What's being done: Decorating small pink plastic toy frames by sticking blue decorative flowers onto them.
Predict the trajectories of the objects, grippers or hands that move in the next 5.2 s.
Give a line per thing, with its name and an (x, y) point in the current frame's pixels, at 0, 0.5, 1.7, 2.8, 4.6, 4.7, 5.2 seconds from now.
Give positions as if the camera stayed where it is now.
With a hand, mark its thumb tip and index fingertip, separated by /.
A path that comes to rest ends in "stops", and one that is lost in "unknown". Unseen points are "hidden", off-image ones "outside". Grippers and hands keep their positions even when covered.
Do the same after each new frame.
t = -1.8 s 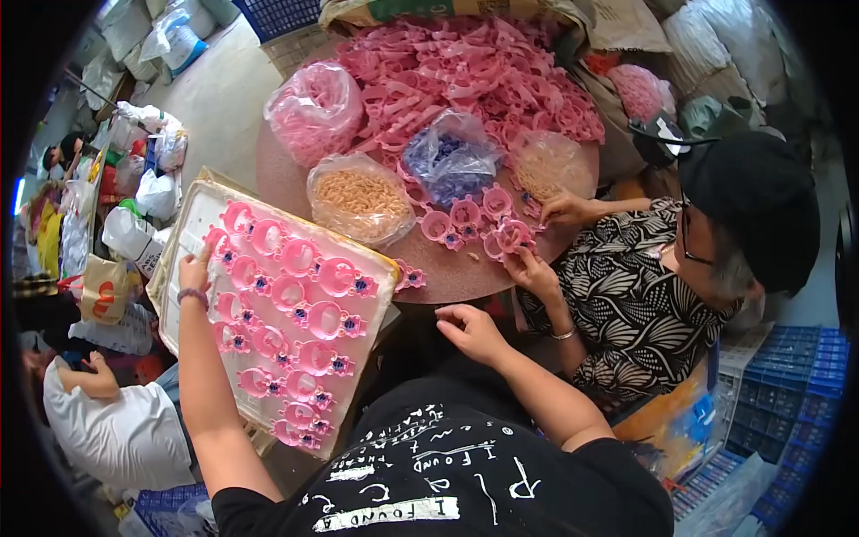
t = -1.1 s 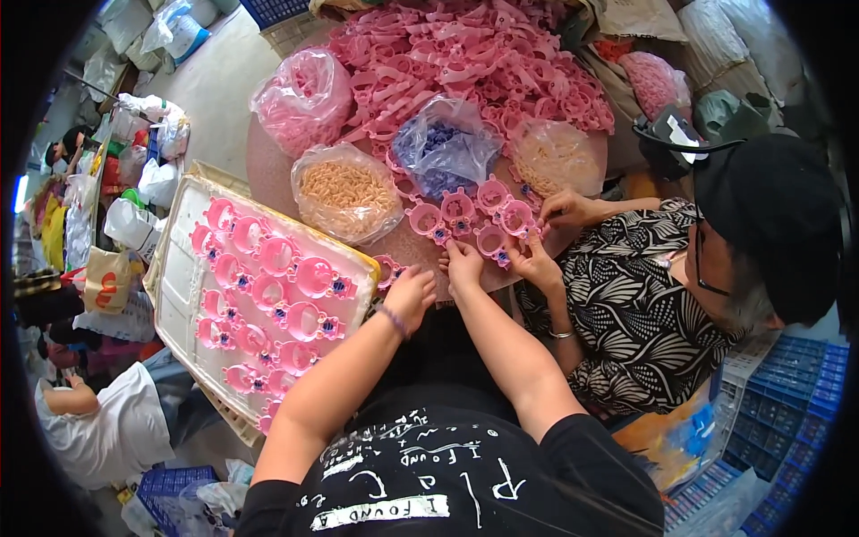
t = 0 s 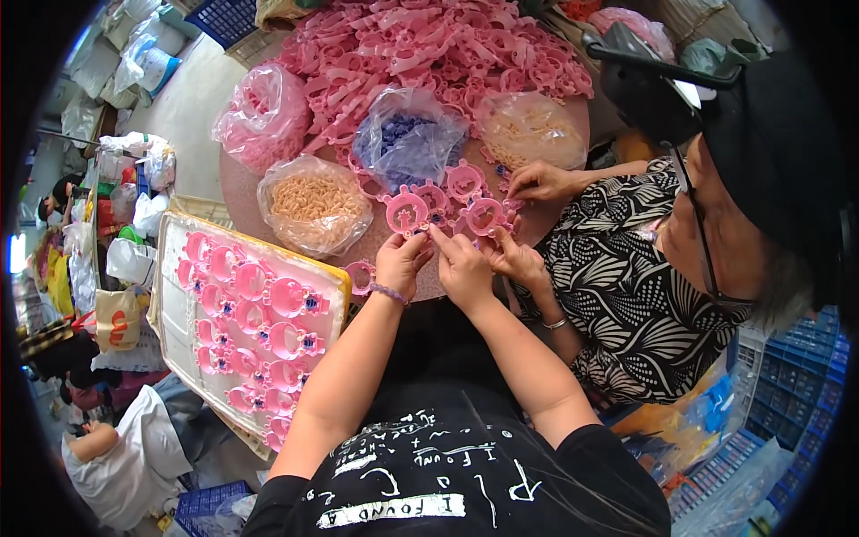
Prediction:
pink plastic toy frame with blue flower: (407, 213) (405, 219) (400, 227) (405, 230) (393, 243) (399, 238) (402, 232)
left hand: (421, 233)/(419, 226) (414, 236)/(414, 230) (413, 247)/(411, 241) (415, 255)/(414, 243) (402, 264)/(401, 260) (407, 257)/(405, 253) (410, 250)/(408, 246)
right hand: (443, 252)/(433, 226) (428, 256)/(412, 241) (432, 246)/(432, 238) (428, 252)/(425, 240) (428, 279)/(425, 267) (432, 276)/(430, 264) (435, 259)/(435, 256)

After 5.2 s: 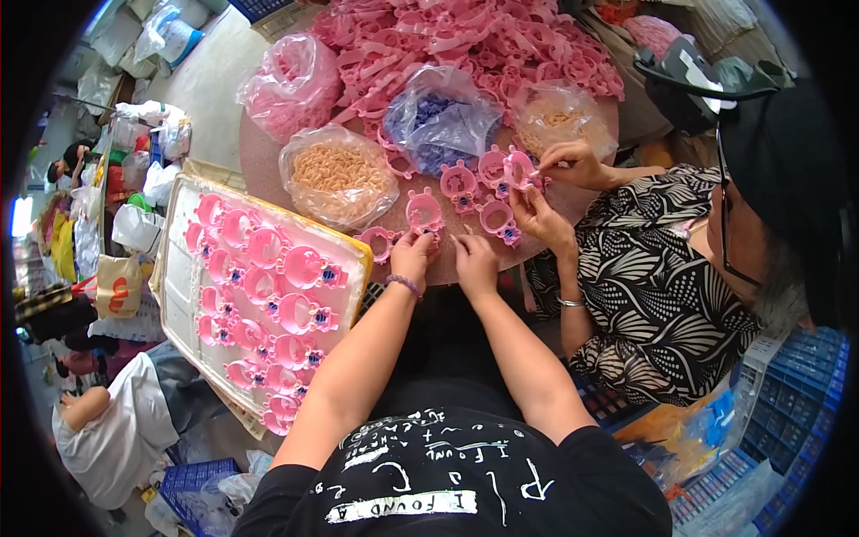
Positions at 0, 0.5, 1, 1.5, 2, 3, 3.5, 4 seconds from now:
small beige plastic piece: (467, 230) (464, 229) (460, 229) (457, 229) (466, 229) (456, 229) stops
left hand: (430, 233)/(429, 229) (433, 234)/(435, 229) (439, 231)/(443, 236) (454, 237)/(450, 212) (462, 237)/(462, 222) (452, 238)/(456, 221) (444, 237)/(451, 218) (444, 237)/(447, 221)
right hand: (455, 245)/(455, 241) (442, 227)/(438, 231) (443, 231)/(445, 232) (466, 235)/(465, 228) (483, 237)/(492, 202) (465, 251)/(466, 238) (458, 246)/(459, 230) (456, 243)/(459, 231)

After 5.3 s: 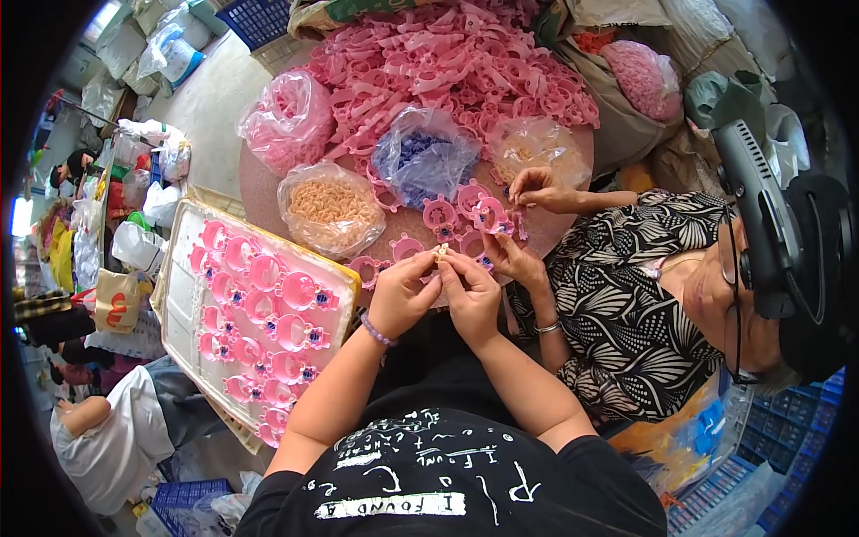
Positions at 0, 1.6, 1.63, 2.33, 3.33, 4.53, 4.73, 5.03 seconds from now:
small beige plastic piece: (443, 247) (425, 240) (425, 240) (420, 239) (423, 234) (413, 233) stops
small beige plastic piece: (439, 254) (417, 244) (417, 244) (415, 243) (417, 240) (410, 239) stops
left hand: (439, 276)/(441, 251) (412, 247)/(421, 230) (412, 247)/(421, 230) (410, 246)/(417, 229) (417, 244)/(418, 225) (407, 242)/(410, 226) stops
right hand: (444, 266)/(443, 255) (430, 243)/(425, 233) (430, 243)/(424, 233) (424, 243)/(419, 233) (429, 241)/(422, 231) (424, 267)/(423, 242) (424, 264)/(422, 239) (417, 266)/(417, 243)

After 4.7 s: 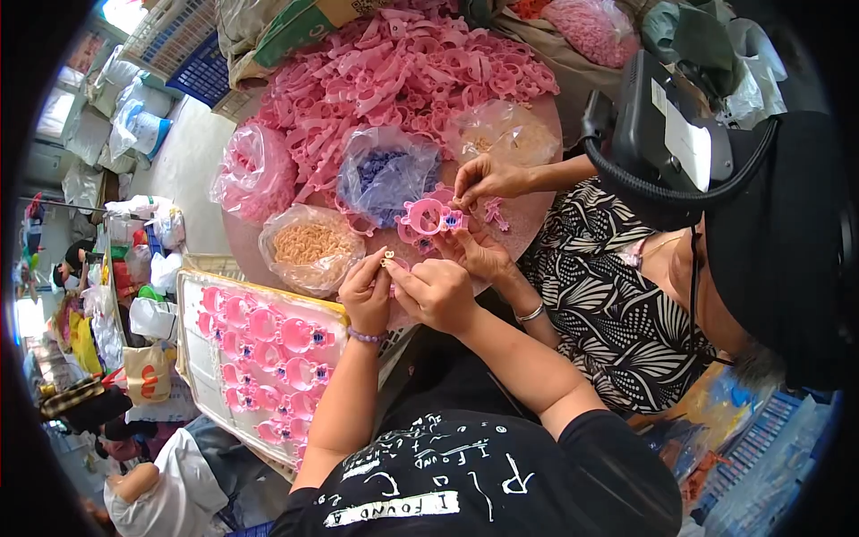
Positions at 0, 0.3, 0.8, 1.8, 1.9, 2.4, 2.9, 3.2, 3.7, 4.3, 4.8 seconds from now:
small beige plastic piece: (389, 254) (387, 252) (385, 252) (422, 287) (418, 288) (403, 257) (376, 223) (384, 224) (391, 229) (402, 229) (407, 224)
small beige plastic piece: (384, 262) (382, 260) (380, 260) (416, 293) (412, 295) (400, 263) hidden hidden hidden hidden hidden
left hand: (384, 267)/(383, 248) (383, 265)/(382, 246) (382, 262)/(380, 245) (415, 297)/(415, 282) (413, 299)/(413, 284) (400, 266)/(400, 256) (376, 229)/(376, 221) (387, 226)/(391, 220) (394, 232)/(394, 223) (405, 233)/(404, 223) (408, 229)/(408, 220)
right hand: (399, 286)/(390, 264) (393, 290)/(387, 268) (400, 277)/(393, 258) (432, 301)/(431, 289) (437, 296)/(436, 284) (437, 307)/(435, 300) (410, 232)/(411, 229) (410, 235)/(413, 234) (425, 235)/(424, 234) (428, 244)/(435, 242) (433, 244)/(434, 238)

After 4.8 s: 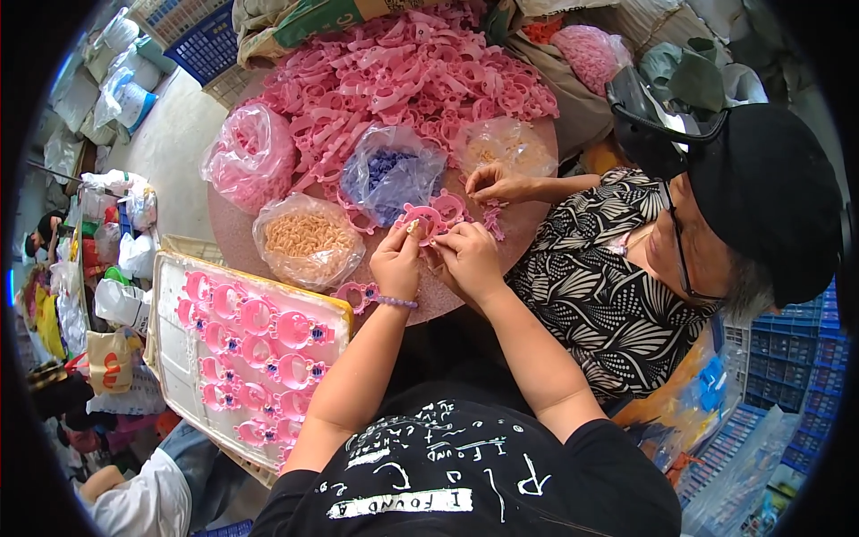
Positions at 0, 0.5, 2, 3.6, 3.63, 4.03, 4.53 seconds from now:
small beige plastic piece: (413, 224) (412, 222) (415, 224) (435, 235) (432, 238) (432, 275) hidden
left hand: (415, 229)/(414, 220) (413, 226)/(409, 218) (421, 232)/(421, 224) (437, 241)/(437, 230) (436, 244)/(436, 233) (433, 280)/(433, 270) (421, 310)/(414, 303)
right hand: (439, 246)/(440, 240) (439, 245)/(443, 242) (469, 257)/(468, 245) (472, 252)/(473, 225) (472, 254)/(475, 227) (458, 297)/(459, 274) (441, 292)/(441, 292)

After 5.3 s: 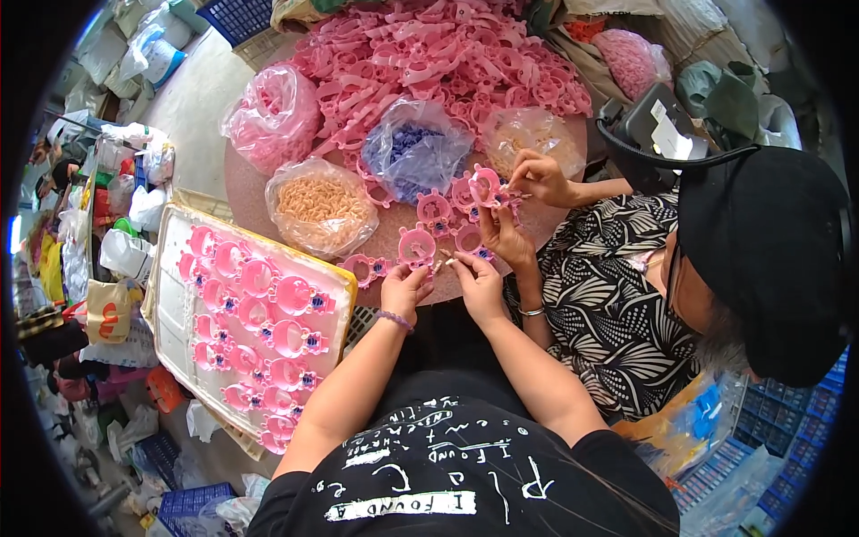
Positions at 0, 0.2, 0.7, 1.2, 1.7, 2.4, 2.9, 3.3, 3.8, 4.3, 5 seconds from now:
pink plastic toy frame with blue flower: (417, 247) (424, 244) (417, 255) (392, 259) (410, 271) (428, 286) (431, 295) (410, 283) (415, 277) (411, 277) (423, 281)
left hand: (423, 267)/(419, 263) (429, 265)/(424, 253) (421, 274)/(418, 260) (401, 277)/(396, 266) (413, 289)/(412, 280) (424, 305)/(430, 297) (432, 313)/(432, 307) (413, 298)/(415, 296) (415, 299)/(417, 290) (420, 292)/(424, 279) (429, 298)/(431, 281)
right hand: (455, 263)/(455, 257) (445, 266)/(446, 257) (433, 274)/(432, 270) (450, 266)/(450, 260) (441, 268)/(437, 262) (430, 303)/(426, 299) (438, 297)/(439, 288) (433, 260)/(432, 257) (416, 253)/(421, 249) (416, 273)/(422, 266) (437, 287)/(436, 278)

